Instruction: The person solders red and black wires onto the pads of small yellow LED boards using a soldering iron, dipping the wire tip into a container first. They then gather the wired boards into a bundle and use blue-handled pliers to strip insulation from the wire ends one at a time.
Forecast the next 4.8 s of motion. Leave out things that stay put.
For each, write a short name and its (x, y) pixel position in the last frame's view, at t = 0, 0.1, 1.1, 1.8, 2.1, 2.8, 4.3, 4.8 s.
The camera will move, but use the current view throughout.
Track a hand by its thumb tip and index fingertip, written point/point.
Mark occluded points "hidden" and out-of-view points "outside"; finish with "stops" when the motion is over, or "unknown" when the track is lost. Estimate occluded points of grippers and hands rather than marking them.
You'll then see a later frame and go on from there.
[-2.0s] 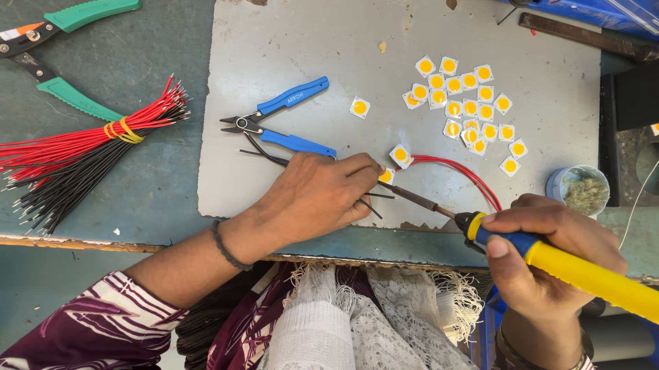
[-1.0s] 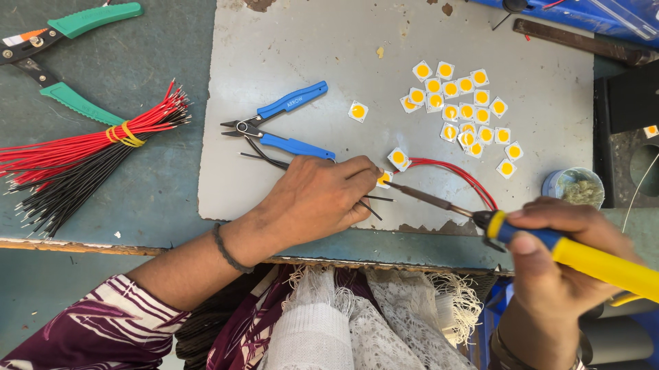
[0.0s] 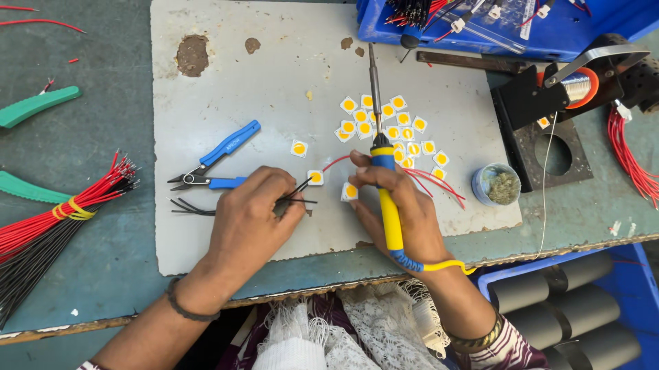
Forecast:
yellow and blue soldering iron: (383, 164) (384, 164) (365, 190) (359, 187) (362, 190) (643, 274) (524, 233) (462, 238)
yellow LED board with red wire: (350, 191) (351, 195) (341, 222) (326, 223) (327, 223) (326, 217) (331, 215) (333, 212)
black wire: (211, 213) (212, 215) (242, 207) stops
black wire: hidden hidden (224, 227) (217, 223) (219, 222) (224, 214) stops
black wire: hidden hidden (303, 263) (300, 263) (305, 268) (297, 247) (313, 248) (314, 248)
left hand: (298, 197)/(291, 188) (300, 197)/(291, 184) (316, 236)/(307, 236) (308, 238)/(302, 233) (308, 243)/(309, 230) (305, 226)/(299, 226) (312, 227)/(314, 216) (314, 230)/(313, 218)
right hand: (353, 201)/(364, 173) (354, 206)/(365, 179) (338, 230)/(346, 210) (331, 229)/(338, 201) (336, 231)/(345, 208) outside/(642, 264) (543, 236)/(532, 231) (443, 232)/(449, 226)

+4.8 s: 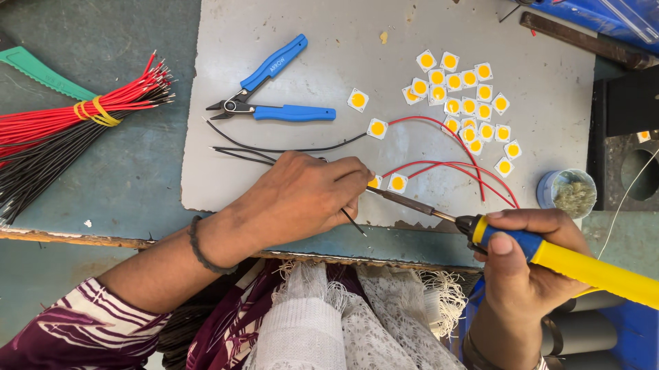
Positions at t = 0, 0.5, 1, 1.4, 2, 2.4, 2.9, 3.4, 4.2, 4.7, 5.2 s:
yellow and blue soldering iron: (520, 244) (512, 256) (517, 256) (511, 258) (522, 254) (515, 253) (517, 251) (536, 254) (446, 179) (431, 173) (446, 183)
yellow LED board with red wire: (374, 182) (375, 184) (374, 184) (375, 184) (375, 182) (374, 184) (374, 184) (375, 183) (377, 160) stops
yellow LED board with red wire: (397, 183) (397, 183) (397, 183) (397, 183) (397, 183) (397, 183) (397, 183) (397, 183) (392, 189) (377, 193) (376, 195)
black wire: (263, 155) (263, 156) (264, 156) (263, 157) (261, 156) (262, 155) (262, 155) (263, 156) (245, 172) (284, 156) (284, 156)
black wire: (348, 216) (349, 217) (349, 217) (351, 217) (351, 216) (352, 214) (352, 214) (352, 214) (233, 187) (263, 170) (270, 170)
left hand: (351, 196)/(354, 183) (353, 200)/(355, 185) (355, 203)/(354, 188) (353, 200)/(350, 190) (354, 205)/(350, 190) (350, 203)/(351, 190) (352, 205)/(351, 190) (352, 198)/(352, 189) (355, 177)/(353, 164) (357, 207)/(355, 200) (354, 208)/(356, 194)
right hand: (502, 232)/(504, 226) (490, 242)/(497, 230) (495, 245)/(503, 232) (487, 245)/(494, 232) (497, 242)/(503, 233) (490, 241)/(494, 232) (491, 239)/(494, 231) (514, 242)/(519, 236) (404, 199)/(428, 181) (383, 202)/(415, 179) (415, 209)/(436, 186)

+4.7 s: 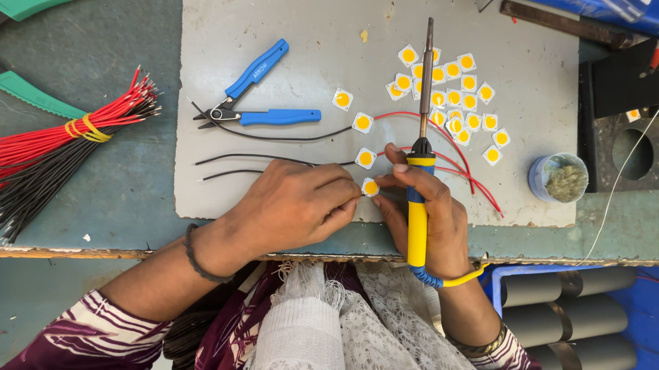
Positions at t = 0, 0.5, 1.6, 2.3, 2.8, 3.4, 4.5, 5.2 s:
yellow and blue soldering iron: (421, 164) (436, 173) (641, 265) (658, 271) (541, 253) (524, 249) (517, 258) (522, 249)
black wire: (257, 172) (265, 172) (260, 174) (265, 174) (273, 171) stops
right hand: (377, 196)/(405, 170) (408, 201)/(426, 177) (650, 258)/(641, 255) outside (537, 247)/(531, 238) (516, 241)/(514, 232) (500, 252)/(504, 241) (506, 242)/(508, 231)

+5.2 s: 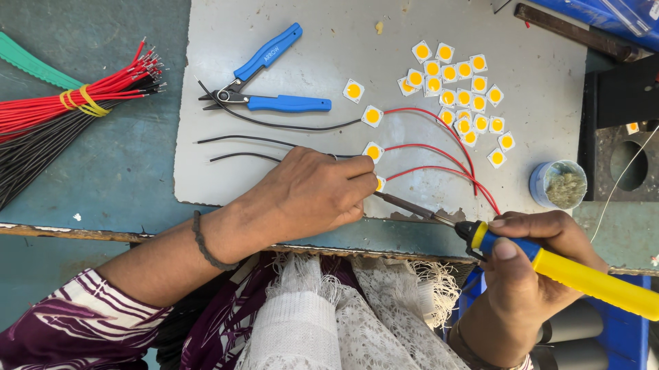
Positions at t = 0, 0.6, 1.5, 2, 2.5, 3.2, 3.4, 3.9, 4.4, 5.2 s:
yellow and blue soldering iron: (520, 250) (528, 259) (532, 252) (518, 248) (534, 258) (518, 247) (525, 245) (518, 257) (524, 261) (510, 257)
black wire: (275, 159) (275, 160) (275, 161) (275, 160) (274, 161) (275, 161) (275, 160) (274, 160) (267, 168) (279, 174)
left hand: (355, 202)/(352, 189) (356, 210)/(356, 190) (354, 210)/(359, 190) (355, 205)/(353, 192) (353, 198)/(351, 191) (353, 198)/(352, 190) (353, 197)/(351, 189) (349, 201)/(352, 190) (345, 207)/(348, 196) (342, 222)/(340, 215)
right hand: (506, 243)/(507, 232) (513, 249)/(517, 238) (514, 244)/(520, 232) (497, 240)/(501, 230) (515, 246)/(520, 240) (499, 236)/(502, 222) (513, 236)/(515, 225) (525, 255)/(514, 240) (539, 262)/(518, 249) (515, 252)/(500, 246)

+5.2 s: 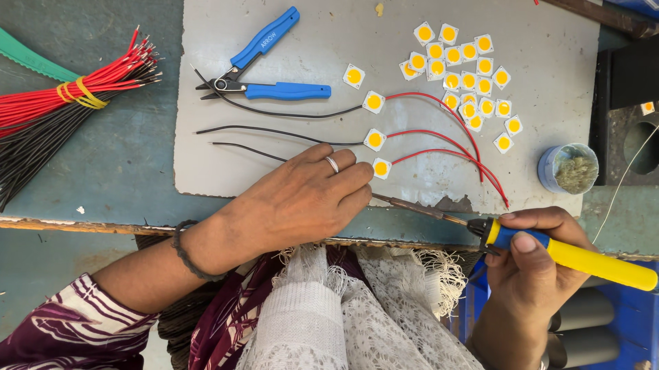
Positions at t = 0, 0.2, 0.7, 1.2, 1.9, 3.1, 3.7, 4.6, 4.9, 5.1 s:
yellow and blue soldering iron: (520, 239) (519, 239) (531, 239) (574, 235) (622, 174) (555, 209) (583, 216) (563, 217) stops
small round blue flux container: (568, 170) (568, 170) (568, 170) (568, 170) (565, 173) (488, 219) (503, 221) (495, 227) stops
black wire: (280, 159) (281, 159) (273, 161) (300, 167) (311, 182) (381, 196) (371, 205) (378, 201) stops
left hand: (345, 207)/(343, 199) (346, 205)/(347, 198) (342, 197)/(341, 190) (382, 196)/(379, 186) (388, 199)/(390, 189) (471, 223)/(466, 214) (464, 233)/(458, 229) stops
right hand: (526, 234)/(510, 228) (525, 233)/(509, 225) (542, 236)/(524, 230) (557, 270)/(591, 234) (515, 184)/(608, 173) (439, 243)/(540, 225) (456, 245)/(574, 227) (439, 257)/(548, 234) stops

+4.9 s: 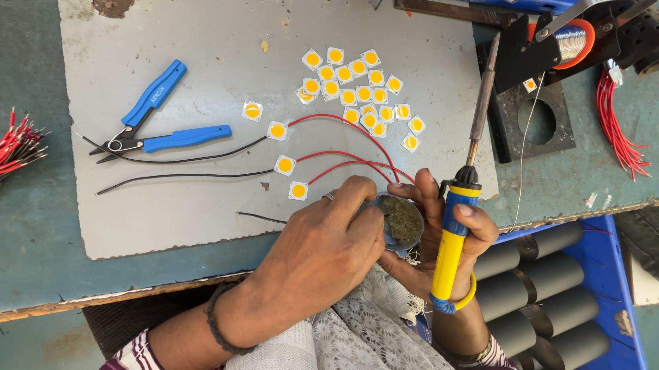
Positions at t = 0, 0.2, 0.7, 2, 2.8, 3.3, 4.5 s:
yellow and blue soldering iron: (463, 197) (462, 197) (529, 181) (480, 223) (432, 224) (437, 219) (460, 257)
small round blue flux container: (396, 222) (395, 222) (455, 186) (438, 169) stops
yellow LED board with red wire: (299, 190) (299, 190) hidden (292, 180) (292, 181) (292, 180) (286, 185)
black wire: (282, 222) (280, 220) (221, 217) (187, 184) (188, 186) (189, 185) (170, 190)
left hand: (377, 233)/(364, 231) (376, 231)/(363, 230) (326, 215)/(315, 214) (278, 199)/(278, 183) (278, 200)/(276, 190) (278, 202)/(277, 189) (272, 213)/(267, 200)
right hand: (370, 259)/(450, 217) (369, 258)/(448, 215) (432, 204)/(522, 180) (499, 225)/(496, 207) (412, 224)/(420, 201) (420, 223)/(425, 199) (466, 276)/(482, 246)

